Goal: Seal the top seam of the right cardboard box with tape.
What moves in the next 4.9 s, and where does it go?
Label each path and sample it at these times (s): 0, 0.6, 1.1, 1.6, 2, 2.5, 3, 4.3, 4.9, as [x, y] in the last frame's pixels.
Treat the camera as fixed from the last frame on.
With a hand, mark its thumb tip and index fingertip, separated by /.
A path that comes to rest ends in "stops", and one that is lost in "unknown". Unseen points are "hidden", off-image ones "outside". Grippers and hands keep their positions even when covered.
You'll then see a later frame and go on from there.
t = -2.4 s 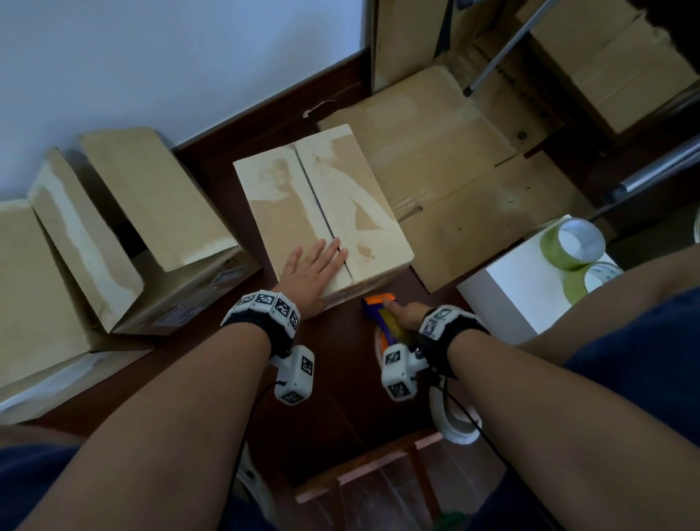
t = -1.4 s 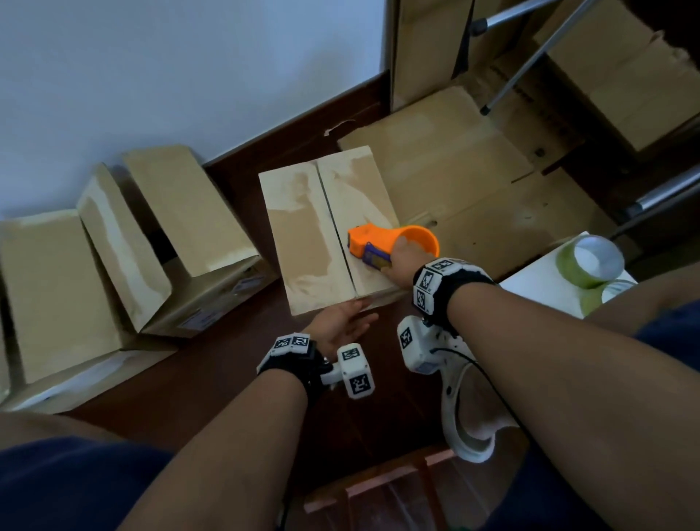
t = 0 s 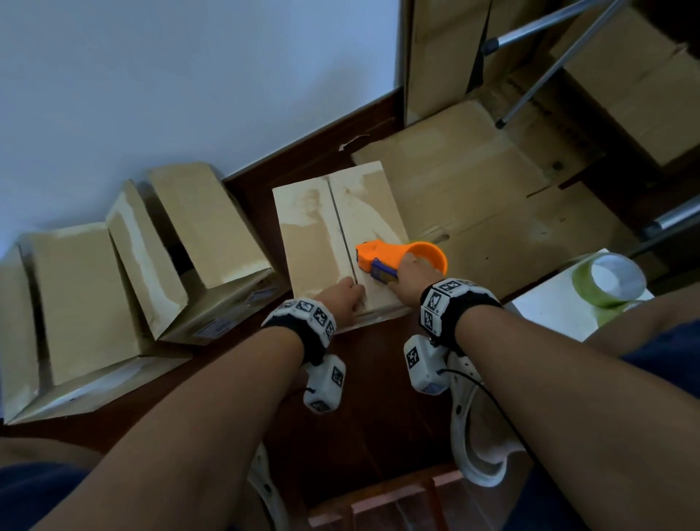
orange and blue tape dispenser: [399, 261] [358, 312] [350, 349] [360, 351] [357, 345] [367, 345] [349, 335] [388, 329] [387, 330]
left hand: [357, 314]/[356, 299] [304, 298]/[315, 302] [317, 317]/[318, 332] [325, 330]/[326, 323] [314, 323]/[325, 319] [275, 311]/[286, 308] [258, 305]/[266, 302] [286, 302]/[295, 309] [297, 300]/[299, 298]
right hand: [392, 281]/[408, 264] [339, 315]/[382, 320] [330, 356]/[374, 349] [338, 358]/[381, 349] [333, 352]/[381, 346] [348, 351]/[392, 344] [332, 343]/[378, 336] [371, 336]/[414, 332] [367, 334]/[412, 331]

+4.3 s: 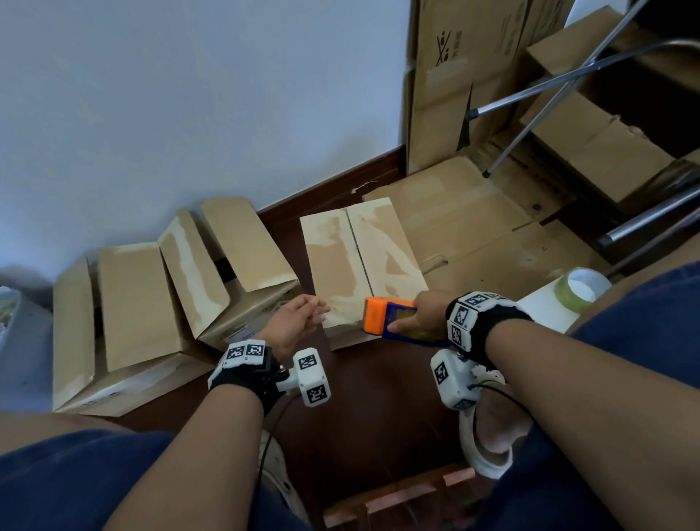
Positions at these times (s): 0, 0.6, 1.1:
left hand: [315, 299]/[323, 305] [324, 298]/[326, 296] [318, 287]/[321, 285]

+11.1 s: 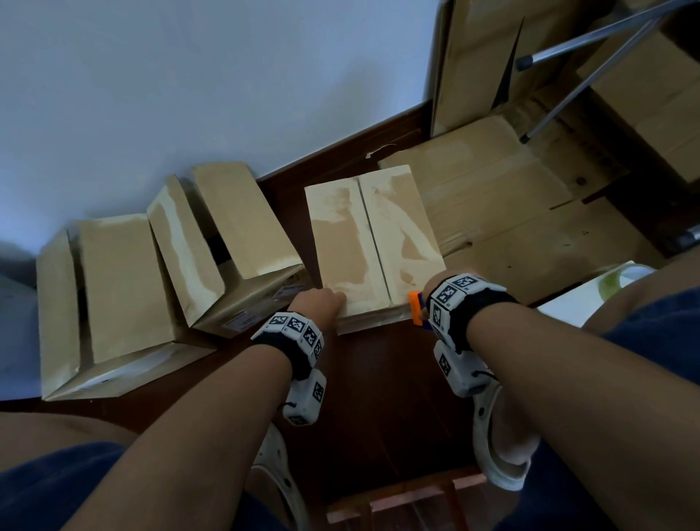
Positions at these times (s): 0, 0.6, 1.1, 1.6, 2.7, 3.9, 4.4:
orange and blue tape dispenser: hidden hidden [435, 309] [418, 315] [488, 311] [474, 303] [457, 300]
left hand: [331, 316]/[332, 305] [345, 312]/[343, 304] [353, 306]/[355, 299] [369, 316]/[362, 300] [363, 311]/[358, 301] stops

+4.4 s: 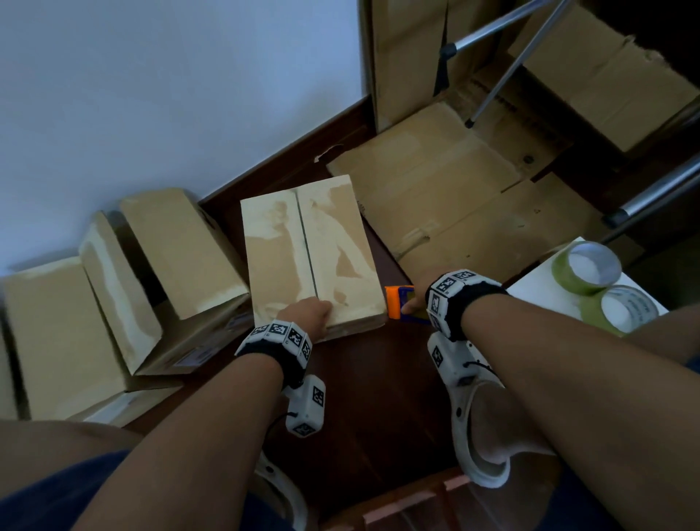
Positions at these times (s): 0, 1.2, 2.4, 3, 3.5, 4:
orange and blue tape dispenser: [415, 302] [314, 246] stops
left hand: [322, 323]/[320, 319] [317, 326]/[318, 322] [301, 339]/[297, 332] [304, 339]/[297, 332] [296, 329]/[297, 329] [294, 330]/[297, 324]
right hand: [399, 304]/[421, 300] [379, 255]/[357, 259] [418, 299]/[409, 299] [387, 314]/[393, 319] [364, 339]/[345, 353] [357, 327]/[335, 332]

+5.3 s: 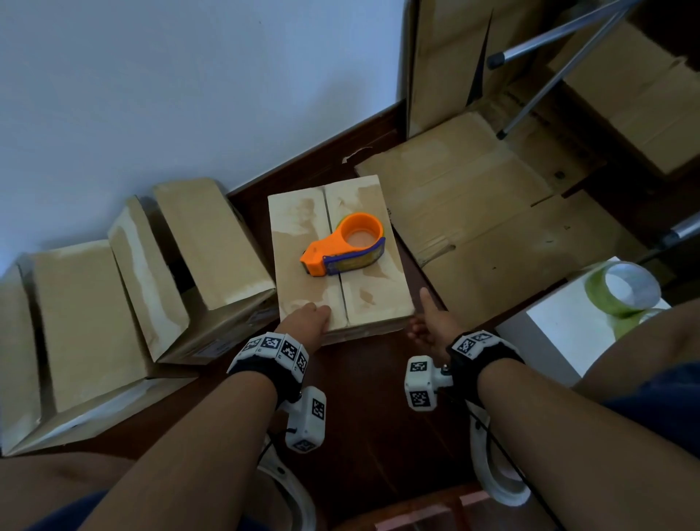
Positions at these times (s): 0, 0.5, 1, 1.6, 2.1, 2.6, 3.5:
closed cardboard box: [338, 258] [338, 258] [338, 258] [338, 258] [355, 296] [354, 312] [378, 314]
orange and blue tape dispenser: [345, 245] [345, 245] [345, 245] [345, 245] [374, 294] [436, 276] [469, 286]
left hand: [320, 328]/[321, 323] [322, 329]/[321, 323] [382, 321]/[376, 305] [339, 332]/[365, 294] [315, 362]/[367, 353] [352, 384]/[343, 319] [340, 353]/[307, 301]
right hand: [417, 290]/[408, 323] [410, 292]/[415, 307] [405, 297]/[413, 291] [398, 265]/[399, 247] [385, 318]/[389, 306] [425, 295]/[444, 318] [453, 297]/[456, 274]

